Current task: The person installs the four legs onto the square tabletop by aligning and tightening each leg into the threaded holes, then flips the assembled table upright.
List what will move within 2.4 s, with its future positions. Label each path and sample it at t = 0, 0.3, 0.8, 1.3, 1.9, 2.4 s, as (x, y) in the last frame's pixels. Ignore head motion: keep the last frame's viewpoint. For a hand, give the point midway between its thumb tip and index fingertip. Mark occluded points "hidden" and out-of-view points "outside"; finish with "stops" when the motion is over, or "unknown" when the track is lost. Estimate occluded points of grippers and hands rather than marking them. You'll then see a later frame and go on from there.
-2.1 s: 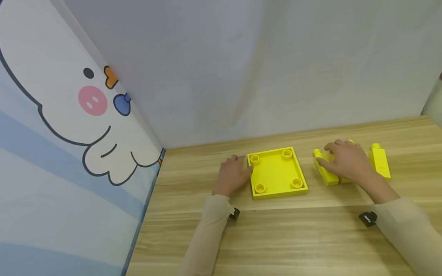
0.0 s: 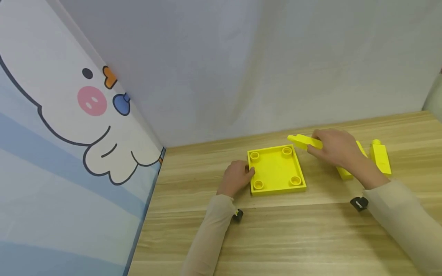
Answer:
yellow plastic table leg: (306, 143) (298, 139) (284, 135) (274, 136) (260, 142) (256, 145)
right hand: (304, 144) (295, 140) (280, 133) (267, 133) (252, 138) (248, 142)

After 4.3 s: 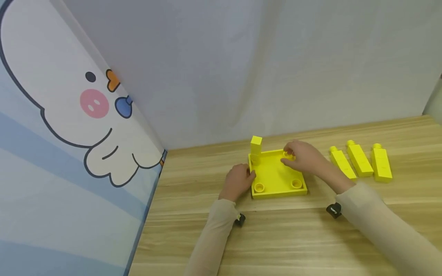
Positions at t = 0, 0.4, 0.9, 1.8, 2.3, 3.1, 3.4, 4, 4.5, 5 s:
left hand: (247, 173) (247, 173) (247, 173) (248, 149) (254, 142) (253, 138) (249, 139) stops
right hand: (277, 155) (288, 160) (291, 167) stops

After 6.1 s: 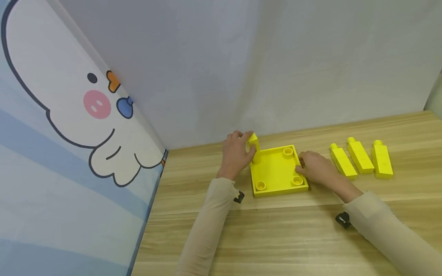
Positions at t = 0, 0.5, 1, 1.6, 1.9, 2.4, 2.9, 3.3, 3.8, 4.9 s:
left hand: (249, 138) (247, 142) (249, 140) (247, 142) (248, 143) (248, 141) (247, 144) (249, 144) (247, 145) (249, 168)

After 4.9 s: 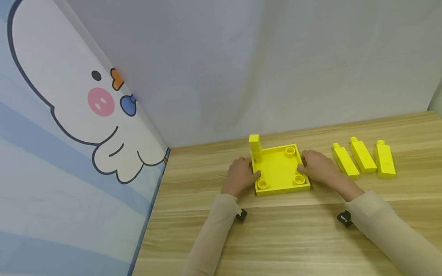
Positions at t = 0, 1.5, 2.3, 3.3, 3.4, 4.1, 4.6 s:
yellow plastic table leg: (346, 161) (344, 159) (344, 159) (325, 143) (323, 142) (306, 129) hidden
right hand: (294, 165) (328, 154) (338, 169) (319, 141) (316, 139) (299, 123) unknown

